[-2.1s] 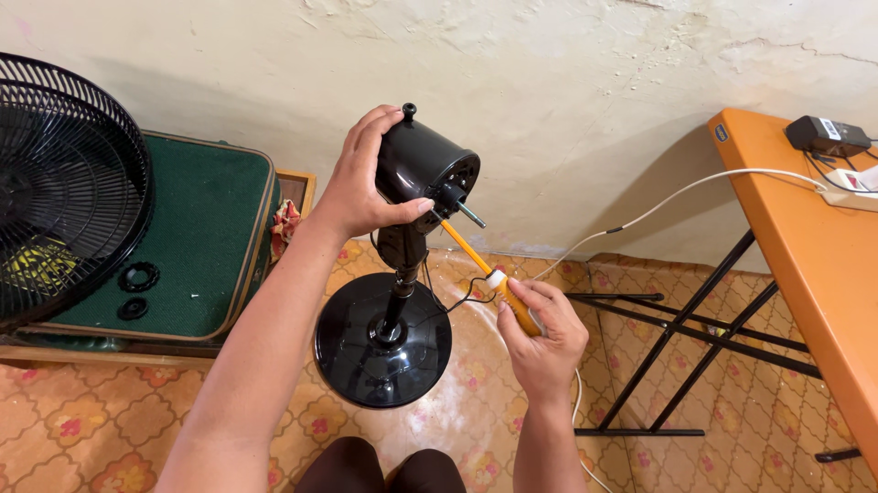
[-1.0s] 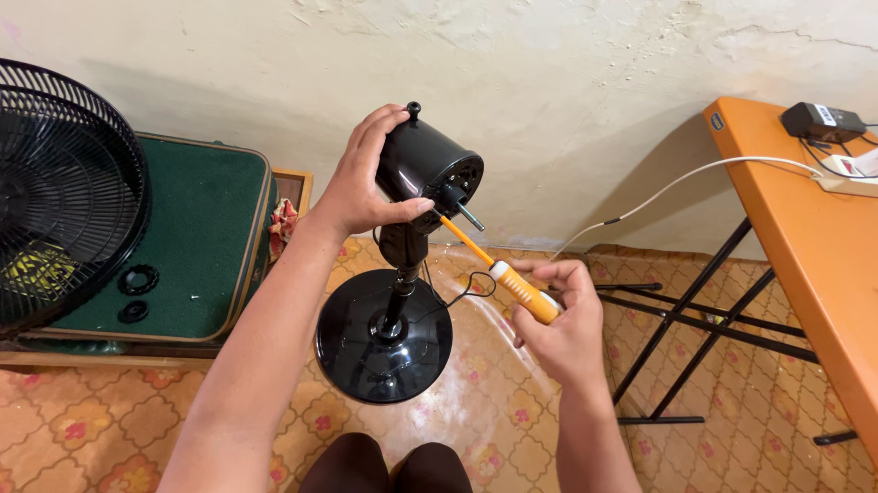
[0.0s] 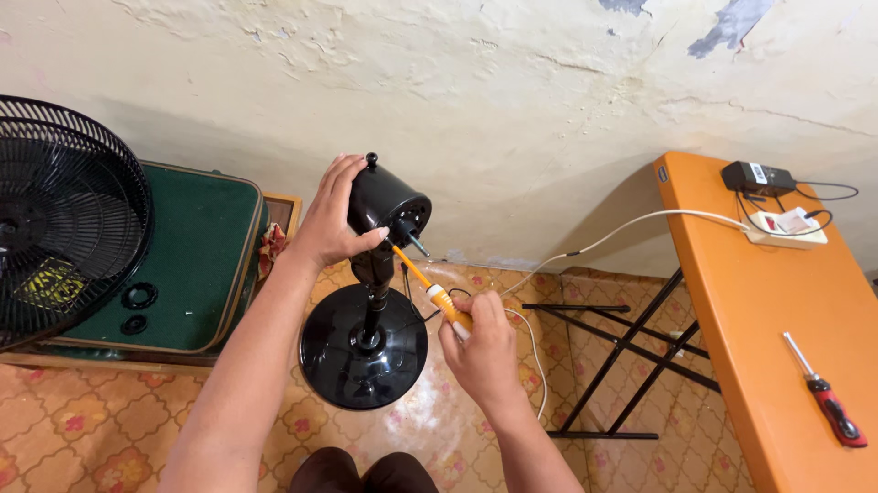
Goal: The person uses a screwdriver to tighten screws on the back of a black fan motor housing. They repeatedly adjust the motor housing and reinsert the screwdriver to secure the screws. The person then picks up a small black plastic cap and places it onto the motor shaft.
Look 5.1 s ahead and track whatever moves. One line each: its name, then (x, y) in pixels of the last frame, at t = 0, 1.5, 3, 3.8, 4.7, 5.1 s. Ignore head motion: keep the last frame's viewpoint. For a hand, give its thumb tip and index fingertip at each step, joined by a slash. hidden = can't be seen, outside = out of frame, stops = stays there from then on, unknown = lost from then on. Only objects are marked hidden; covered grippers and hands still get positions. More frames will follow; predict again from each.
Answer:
orange and white screwdriver: (435, 292) (422, 290) (436, 288) (432, 237) (454, 207) (442, 207)
black fan motor housing on stand: (390, 207) (383, 207) (380, 201) (391, 202) (412, 210) (396, 209)
left hand: (383, 233)/(363, 163) (378, 228)/(359, 161) (380, 236)/(354, 168) (413, 268)/(362, 223) (406, 283)/(380, 236) (391, 286)/(375, 242)
right hand: (446, 317)/(461, 304) (429, 315)/(441, 298) (439, 312)/(443, 297) (414, 245)/(416, 238) (422, 254)/(439, 189) (414, 250)/(429, 192)

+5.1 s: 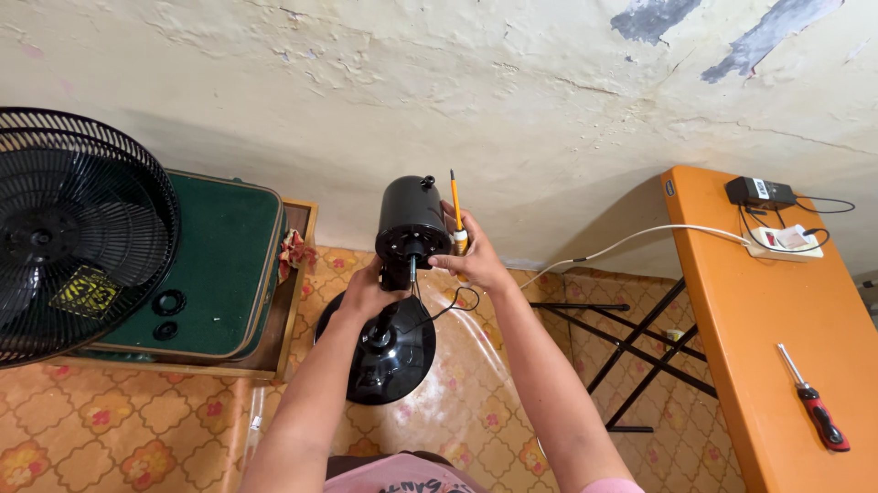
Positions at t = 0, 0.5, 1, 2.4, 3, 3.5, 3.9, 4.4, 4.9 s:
orange and white screwdriver: (458, 222) (453, 296) (376, 325) (396, 342) (457, 334) (458, 329) (458, 336) (446, 323) (440, 312)
small silver screw: (215, 316) (215, 316) (215, 316) hidden (438, 287) (437, 282) (438, 281) hidden hidden
left hand: (406, 295)/(390, 252) (359, 303)/(345, 269) (287, 346)/(274, 328) (300, 299)/(305, 297) (429, 281)/(437, 284) (426, 280)/(433, 284) (427, 281)/(434, 282) (412, 268)/(422, 264) (413, 255)/(425, 257)
right hand: (432, 264)/(446, 207) (437, 306)/(439, 293) (379, 335)/(369, 336) (388, 352)/(384, 332) (457, 356)/(461, 333) (458, 351)/(457, 328) (457, 360)/(466, 336) (451, 354)/(452, 319) (438, 344)/(442, 308)

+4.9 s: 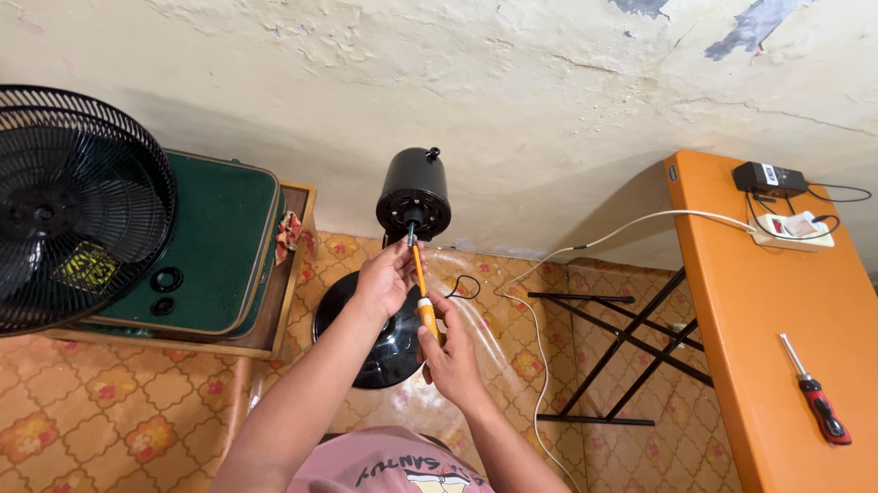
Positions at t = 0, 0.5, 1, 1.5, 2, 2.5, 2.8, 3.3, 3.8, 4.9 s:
orange and white screwdriver: (424, 297) (422, 290) (422, 287) (424, 290) (427, 288) (437, 281) (447, 269) (436, 254) (430, 249) (426, 261)
left hand: (402, 239)/(415, 242) (401, 234)/(413, 239) (399, 231)/(406, 238) (405, 240)/(413, 227) (405, 198)/(401, 151) (431, 197)/(431, 160) (432, 189)/(428, 161) (415, 176)/(417, 153) (406, 179)/(405, 157) (397, 182)/(390, 155)
right hand: (421, 329)/(426, 293) (420, 320)/(427, 284) (421, 316)/(427, 284) (421, 318)/(430, 285) (423, 331)/(438, 292) (431, 323)/(442, 304) (450, 293)/(466, 280) (443, 282)/(449, 264) (422, 272)/(434, 248) (425, 297)/(450, 283)

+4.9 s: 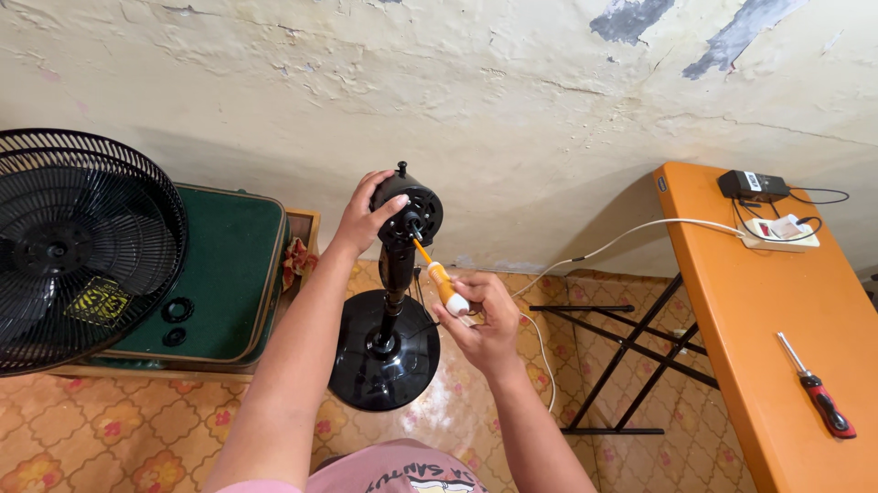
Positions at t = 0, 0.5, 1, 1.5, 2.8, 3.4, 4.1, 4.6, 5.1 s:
orange and white screwdriver: (435, 270) (438, 263) (439, 269) (436, 270) (445, 266) (454, 273) (448, 269) (450, 266) (458, 261)
right hand: (436, 304)/(459, 290) (446, 298)/(453, 276) (447, 294)/(464, 280) (433, 303)/(459, 293) (454, 301)/(464, 288) (462, 293)/(478, 278) (453, 290)/(465, 274) (459, 307)/(480, 279) (463, 274)/(491, 269)

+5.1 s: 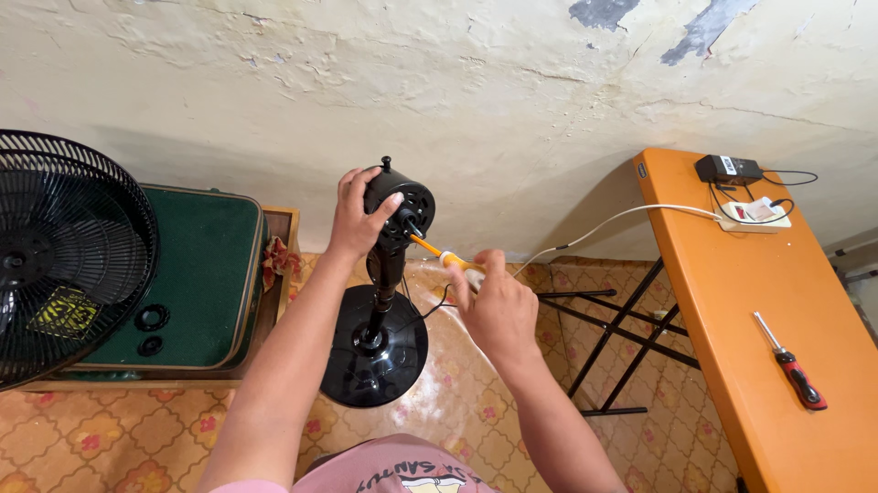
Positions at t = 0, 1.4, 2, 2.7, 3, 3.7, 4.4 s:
orange and white screwdriver: (446, 257) (437, 267) (416, 266) (438, 275) (435, 270) (444, 268) (451, 269)
left hand: (397, 200)/(378, 173) (386, 205)/(372, 175) (383, 199)/(367, 167) (379, 205)/(367, 174) (378, 204)/(365, 174) (384, 201)/(367, 172) (390, 240)/(367, 174)
right hand: (452, 270)/(480, 264) (444, 282)/(471, 275) (420, 309)/(425, 282) (448, 299)/(463, 281) (449, 286)/(462, 301) (456, 275)/(463, 274) (463, 279)/(476, 269)

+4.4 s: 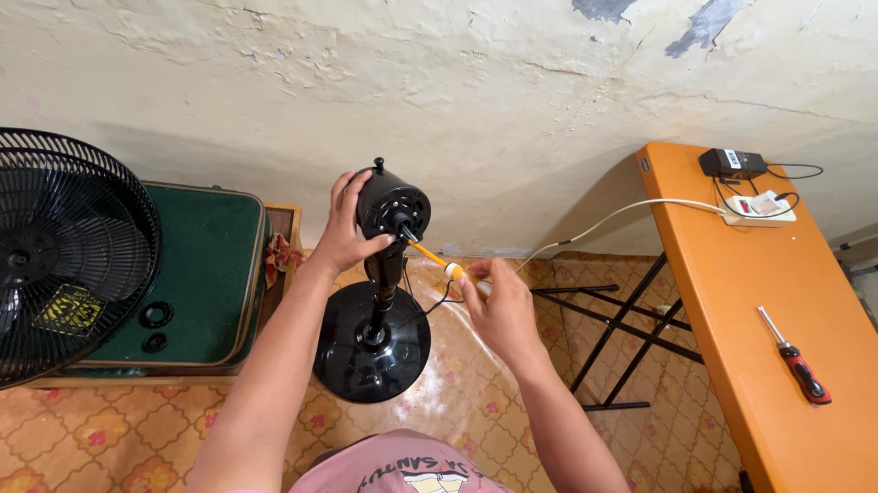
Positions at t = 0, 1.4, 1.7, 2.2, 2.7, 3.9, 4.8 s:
black fan motor housing on stand: (392, 207) (376, 220) stops
left hand: (390, 239)/(367, 173) (388, 246)/(343, 190) (388, 246)/(342, 190) (386, 243)/(339, 187) (385, 241)/(335, 187) (380, 248)/(341, 183) (378, 248)/(342, 183)
right hand: (463, 280)/(477, 270) (482, 253)/(485, 271) (469, 288)/(492, 272) (461, 294)/(473, 276) (457, 287)/(465, 274) (462, 283)/(467, 263) (449, 290)/(457, 271)

